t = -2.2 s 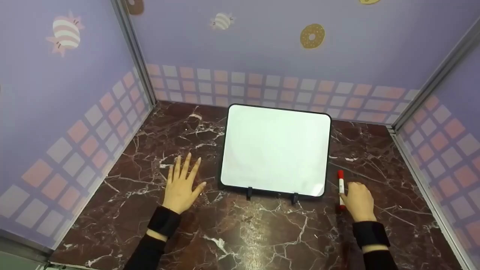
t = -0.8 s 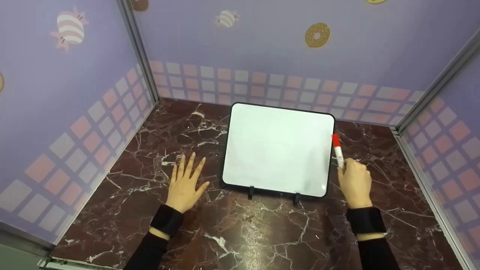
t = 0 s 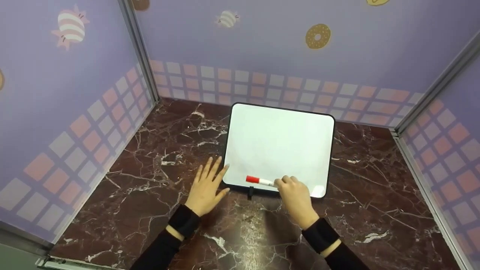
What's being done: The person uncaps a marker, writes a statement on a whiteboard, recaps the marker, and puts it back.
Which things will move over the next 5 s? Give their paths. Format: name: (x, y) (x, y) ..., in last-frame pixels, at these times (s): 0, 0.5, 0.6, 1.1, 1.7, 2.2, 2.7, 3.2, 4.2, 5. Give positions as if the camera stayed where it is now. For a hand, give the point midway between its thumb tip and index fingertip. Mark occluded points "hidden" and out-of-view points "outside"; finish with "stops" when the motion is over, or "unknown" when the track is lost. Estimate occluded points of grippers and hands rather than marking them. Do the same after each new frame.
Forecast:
white marker with red end: (270, 183) (261, 189) (261, 190) (263, 191) (271, 183) (274, 182) (275, 181) (275, 180) (271, 181) (274, 172)
red marker cap: (253, 179) (243, 189) (244, 190) (243, 193) (206, 168) (197, 178) hidden hidden (193, 183) (193, 183)
left hand: (226, 174) (244, 188) (245, 189) (245, 190) (208, 167) (195, 175) (194, 177) (214, 163) (259, 180) (263, 173)
right hand: (275, 182) (267, 187) (268, 186) (269, 185) (277, 179) (280, 179) (281, 179) (281, 178) (272, 174) (271, 167)

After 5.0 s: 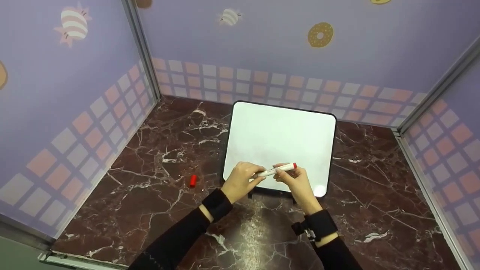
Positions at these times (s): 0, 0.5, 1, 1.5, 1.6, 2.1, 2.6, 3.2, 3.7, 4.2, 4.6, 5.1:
white marker with red end: (275, 170) (276, 162) (264, 146) (255, 138) (255, 137) (255, 135) (255, 151) (261, 146) (264, 139) (264, 151) (266, 153) (269, 149)
left hand: (263, 171) (230, 145) (223, 145) stops
right hand: (272, 165) (275, 155) (260, 140) (247, 132) (247, 132) (247, 131) (248, 145) (253, 140) (256, 133) (255, 145) (258, 148) (261, 143)

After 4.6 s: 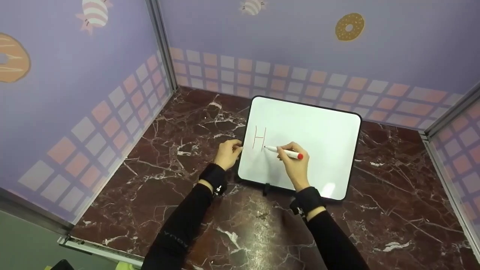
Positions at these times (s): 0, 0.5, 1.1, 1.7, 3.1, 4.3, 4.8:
white marker with red end: (284, 151) (288, 148) (293, 154) (297, 139) (303, 146) (315, 156) (316, 152)
right hand: (276, 146) (280, 141) (285, 148) (289, 133) (295, 139) (307, 149) (309, 146)

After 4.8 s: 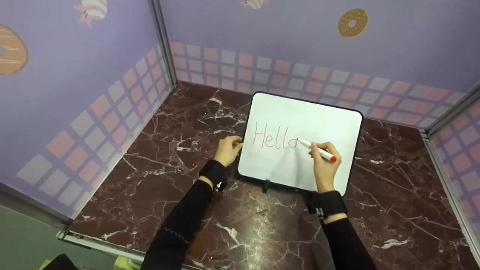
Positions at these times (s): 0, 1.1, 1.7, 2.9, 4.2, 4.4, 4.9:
white marker with red end: (317, 149) (329, 157) (334, 160) (337, 158) (346, 161) (349, 157) (355, 153)
right hand: (310, 143) (323, 150) (327, 153) (332, 152) (340, 153) (343, 149) (349, 144)

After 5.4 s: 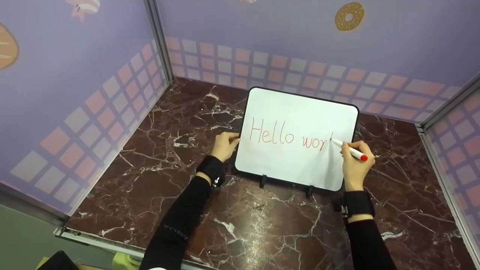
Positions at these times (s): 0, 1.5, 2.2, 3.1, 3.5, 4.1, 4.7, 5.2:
white marker with red end: (349, 149) (357, 154) (357, 161) (364, 149) (362, 157) (362, 160) (370, 158) (364, 156)
left hand: (237, 134) (238, 134) (238, 133) (238, 134) (238, 134) (237, 134) (237, 133) (207, 153)
right hand: (343, 142) (350, 145) (350, 153) (357, 140) (356, 150) (356, 152) (364, 151) (357, 148)

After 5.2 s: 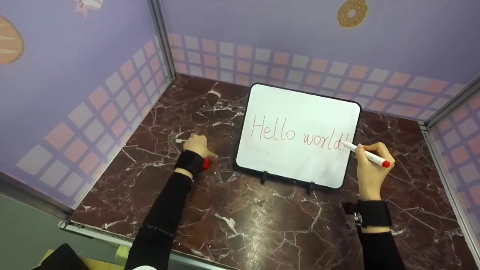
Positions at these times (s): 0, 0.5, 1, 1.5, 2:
white marker with red end: (365, 153) (353, 149) (314, 145) (302, 150) (303, 148)
red marker cap: (206, 163) (223, 137) (260, 140) (275, 146) (277, 143)
left hand: (208, 149) (224, 136) (261, 139) (277, 145) (278, 142)
right hand: (358, 145) (346, 143) (306, 138) (291, 143) (291, 141)

